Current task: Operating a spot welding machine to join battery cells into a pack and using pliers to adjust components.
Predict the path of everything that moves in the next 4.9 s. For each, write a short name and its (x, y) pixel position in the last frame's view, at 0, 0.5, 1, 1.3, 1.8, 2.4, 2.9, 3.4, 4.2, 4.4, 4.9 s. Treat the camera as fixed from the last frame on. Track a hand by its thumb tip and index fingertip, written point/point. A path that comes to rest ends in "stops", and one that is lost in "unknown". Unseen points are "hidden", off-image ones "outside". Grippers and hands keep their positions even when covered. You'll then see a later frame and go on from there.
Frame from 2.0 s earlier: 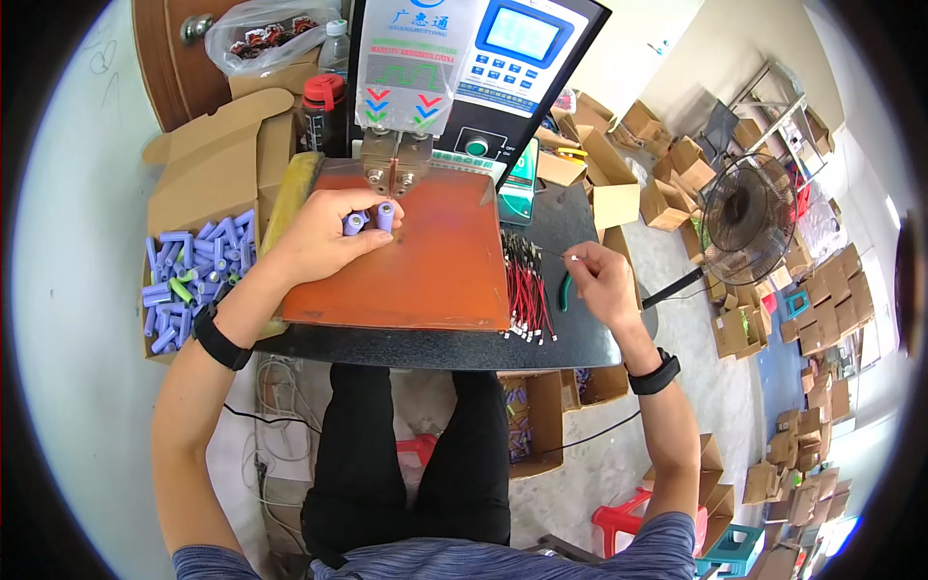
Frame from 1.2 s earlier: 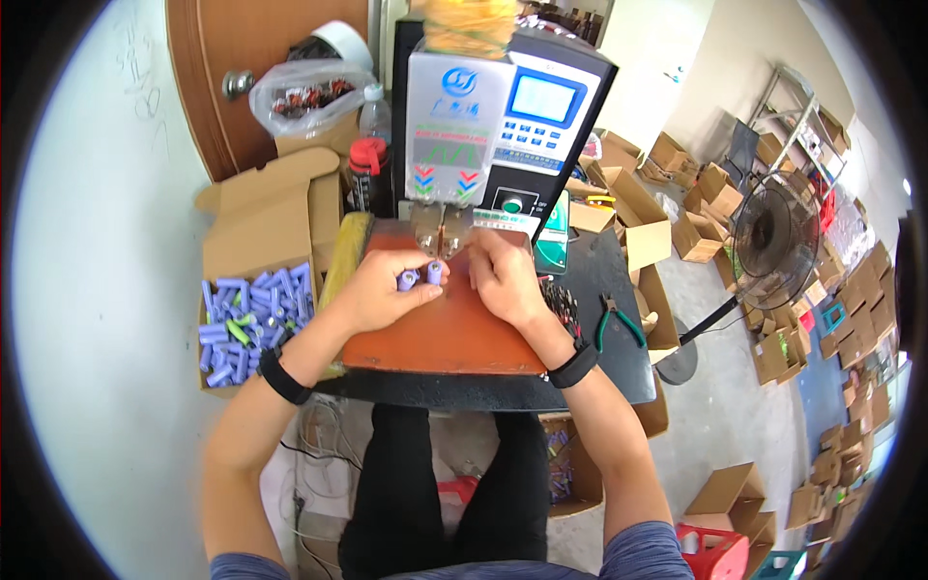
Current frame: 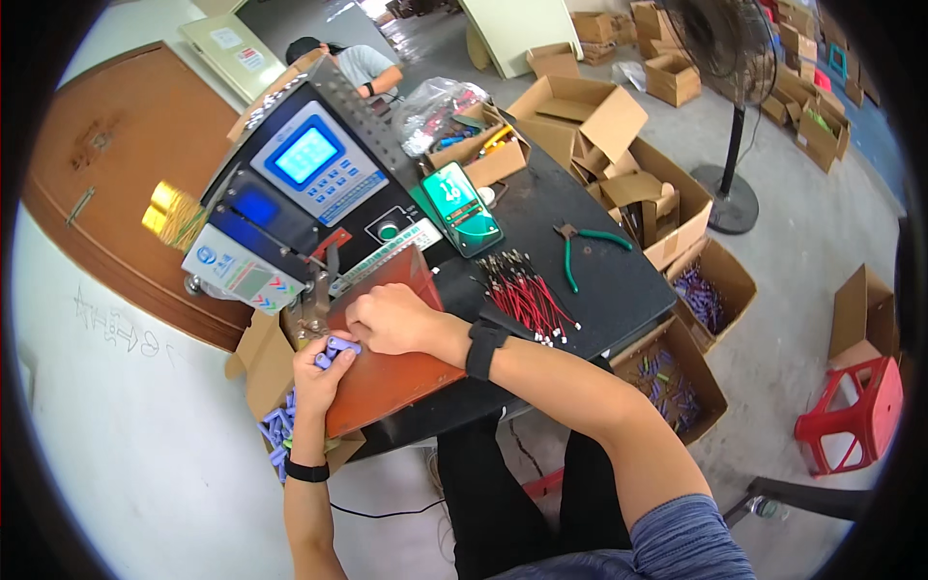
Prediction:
purple battery cell: (344, 345) (339, 348) (348, 346) (354, 338) (363, 328) stops
purple battery cell: (326, 358) (321, 360) (330, 358) (338, 352) (351, 349) stops
left hand: (352, 352)/(349, 341) (347, 355)/(342, 343) (356, 355)/(353, 345) (361, 344)/(360, 333) (366, 340)/(366, 323) stops
right hand: (360, 330)/(363, 331) (358, 338)/(361, 334) (362, 336)/(362, 323) (366, 323)/(372, 318) (368, 313)/(369, 309) (372, 316)/(373, 311) (367, 319)/(369, 313) (379, 321)/(374, 307) (368, 314)/(366, 309) (367, 317)/(365, 310) (360, 322)/(359, 314)

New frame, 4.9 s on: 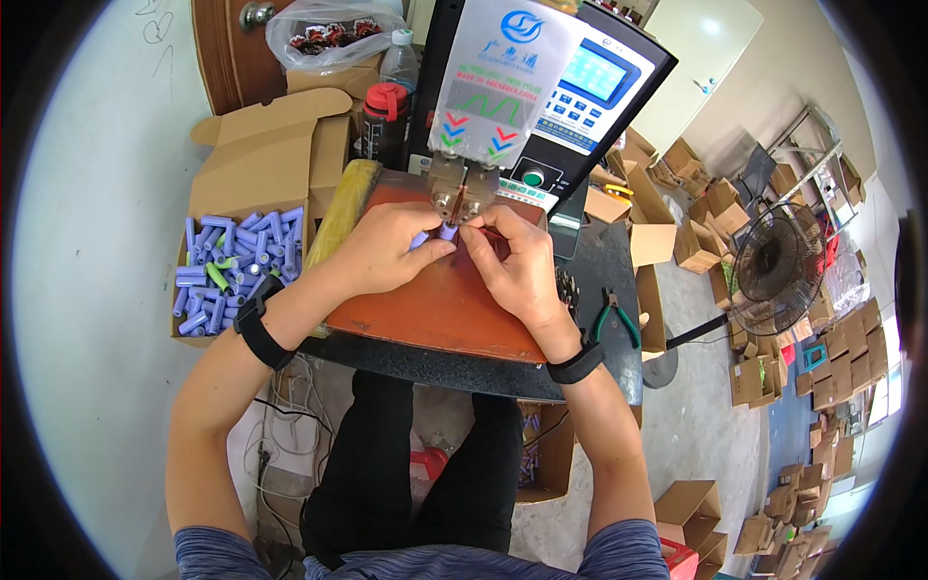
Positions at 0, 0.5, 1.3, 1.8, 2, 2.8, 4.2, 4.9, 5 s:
purple battery cell: (448, 232) (444, 231) (457, 232) (449, 218) (439, 222) (617, 423) hidden hidden hidden
purple battery cell: (419, 238) (415, 237) (414, 233) (401, 216) (392, 227) (412, 228) (448, 233) stops
red and black wire lead: (483, 232) (479, 232) (491, 226) (473, 209) (465, 204) (644, 417) hidden hidden hidden
red and black wire lead: hidden hidden hidden hidden hidden hidden (597, 331) (508, 229) (505, 227)
left hand: (450, 249)/(447, 233) (447, 248)/(438, 236) (447, 258)/(437, 229) (431, 233)/(415, 214) (434, 238)/(412, 225) (436, 246)/(420, 230) (452, 254)/(452, 237) (447, 250)/(439, 235) (449, 249)/(441, 234)
right hand: (467, 231)/(472, 222) (463, 234)/(471, 224) (482, 225)/(484, 225) (468, 211)/(473, 204) (462, 212)/(467, 205) (641, 418)/(639, 422) (593, 325)/(595, 320) (524, 233)/(512, 229) (507, 227)/(498, 222)

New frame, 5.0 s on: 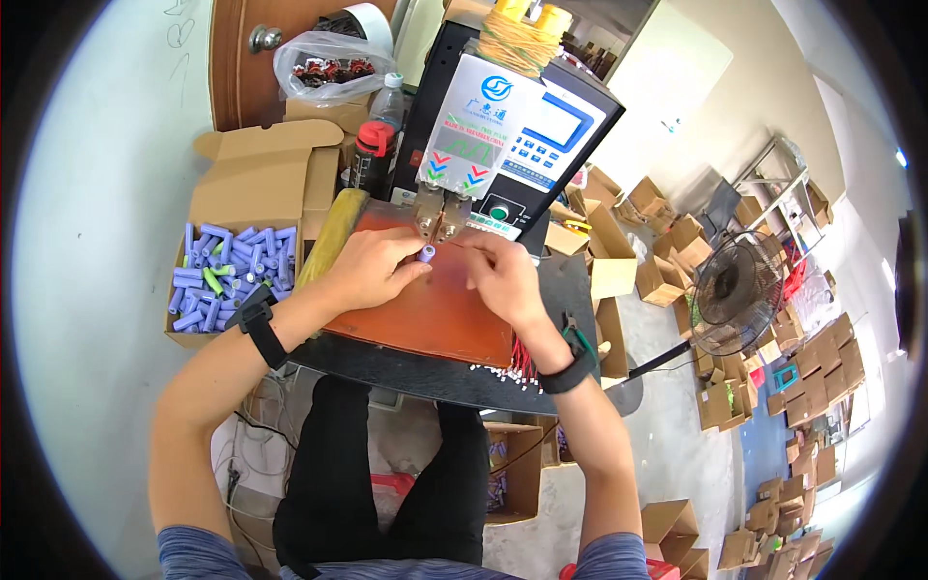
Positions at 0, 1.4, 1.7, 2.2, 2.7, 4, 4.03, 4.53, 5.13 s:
purple battery cell: (425, 254) (418, 252) (424, 253) (422, 255) (418, 254) hidden hidden (384, 235) (420, 251)
red and black wire lead: (473, 254) (450, 257) (455, 257) (452, 259) (450, 260) hidden hidden hidden (451, 254)
right hand: (474, 254)/(466, 250) (437, 253)/(437, 249) stops

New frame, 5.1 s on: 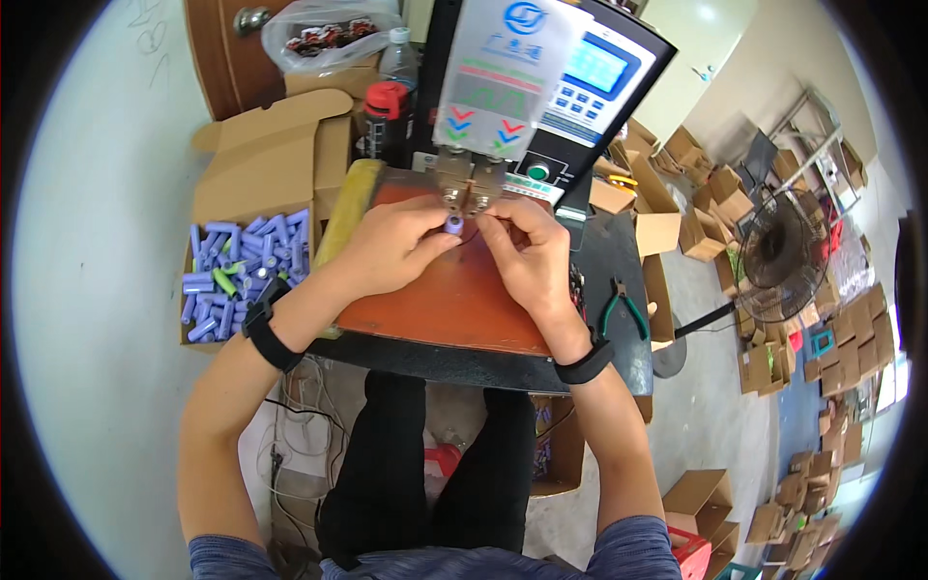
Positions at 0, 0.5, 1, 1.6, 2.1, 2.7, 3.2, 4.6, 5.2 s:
purple battery cell: (454, 225) (459, 227) (459, 228) (458, 227) (479, 233) hidden hidden hidden hidden
purple battery cell: hidden hidden hidden hidden (422, 229) (402, 203) (419, 212) (450, 240) (438, 230)
red and black wire lead: (490, 226) (495, 226) (498, 228) (497, 229) (518, 227) hidden hidden hidden hidden
red and black wire lead: hidden hidden hidden hidden hidden hidden (585, 323) (609, 304) (640, 260)
left hand: (453, 242)/(450, 229) (457, 241)/(448, 234) (459, 242)/(451, 233) (458, 241)/(455, 232) (449, 239)/(451, 230) (424, 193)/(434, 180) (442, 212)/(452, 192) (453, 258)/(461, 237) (447, 238)/(448, 221)
right hand: (483, 218)/(484, 213) (486, 224)/(487, 225) (486, 224)/(487, 225) (480, 228)/(483, 226) (500, 227)/(504, 221) (624, 363)/(624, 359) (589, 314)/(594, 317) (616, 312)/(612, 305) (643, 261)/(635, 262)

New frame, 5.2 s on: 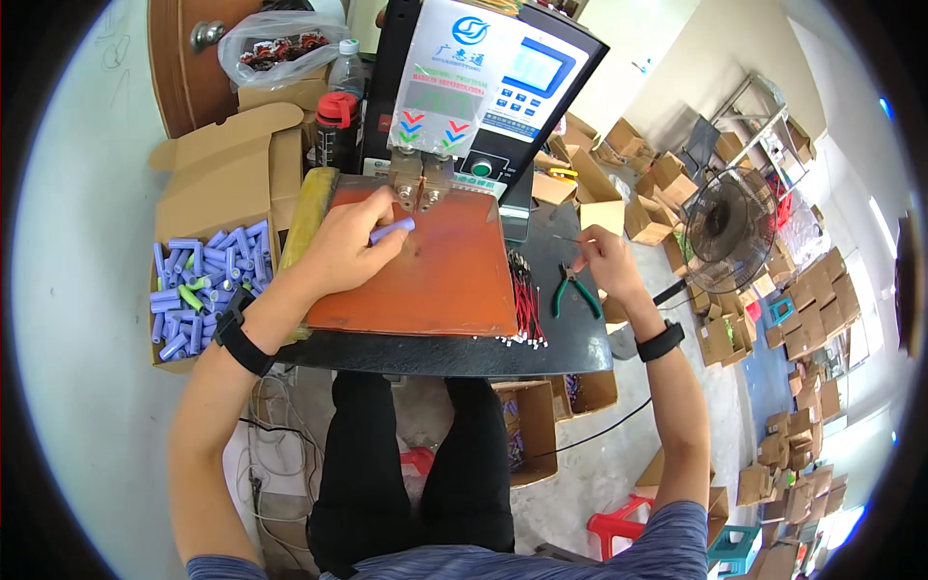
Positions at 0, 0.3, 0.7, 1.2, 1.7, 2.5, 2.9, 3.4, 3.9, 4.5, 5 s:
purple battery cell: (392, 229) (403, 227) (409, 226) (408, 226) (410, 228) (384, 205) (403, 225) stops
red and black wire lead: (584, 244) (515, 227) (440, 224) (444, 222) (444, 223) (453, 215) (445, 215) (448, 226) (447, 226) (443, 224) (438, 223)
left hand: (400, 235)/(400, 220) (406, 242)/(405, 229) (417, 243)/(409, 224) (408, 240)/(407, 226) (408, 240)/(410, 224) (392, 211)/(392, 203) (412, 242)/(409, 230) (417, 244)/(407, 229) (414, 243)/(412, 224) (415, 241)/(412, 225) (410, 244)/(401, 236)
right hand: (587, 244)/(579, 246) (518, 227)/(515, 233) (430, 219)/(427, 221) (431, 221)/(432, 222) (426, 225)/(431, 225) (445, 213)/(446, 200) (438, 213)/(438, 208) (438, 223)/(442, 222) (435, 225)/(439, 225) (430, 225)/(435, 224) (427, 223)/(432, 220)

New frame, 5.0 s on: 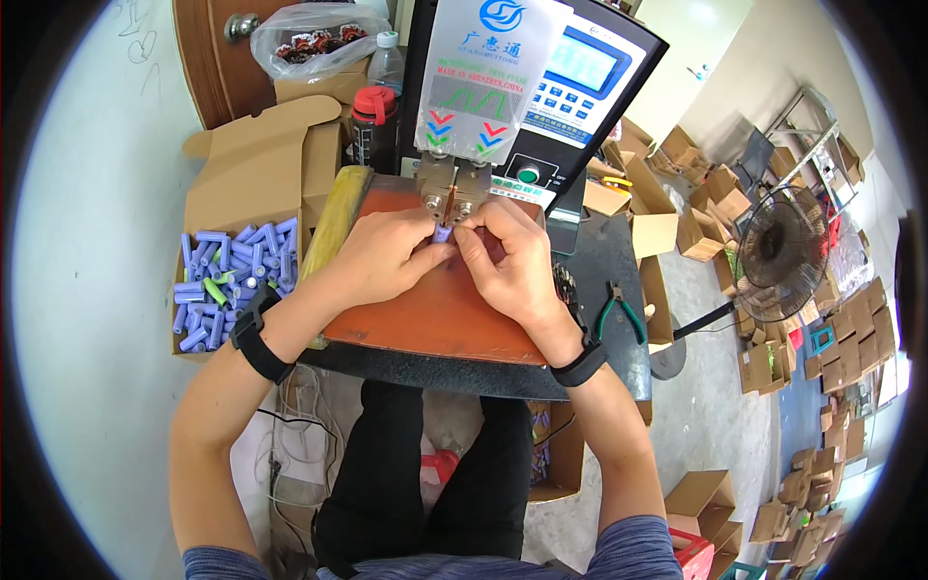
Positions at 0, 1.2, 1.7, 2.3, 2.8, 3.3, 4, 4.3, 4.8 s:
purple battery cell: hidden (392, 236) (436, 212) (458, 228) (450, 236) (432, 223) (445, 230) stops
red and black wire lead: hidden (570, 329) (601, 332) (632, 287) (500, 212) (496, 220) (486, 230) stops
left hand: (446, 251)/(437, 242) (405, 228)/(388, 201) (439, 222)/(423, 216) (448, 249)/(447, 230) (442, 249)/(449, 235) (432, 232)/(433, 218) (439, 250)/(437, 234) (441, 247)/(434, 235) (440, 247)/(429, 234)
right hand: (465, 231)/(470, 228) (568, 331)/(579, 333) (607, 321)/(613, 328) (631, 280)/(629, 284) (493, 205)/(490, 206) (485, 216)/(489, 220) (473, 228)/(477, 228) stops

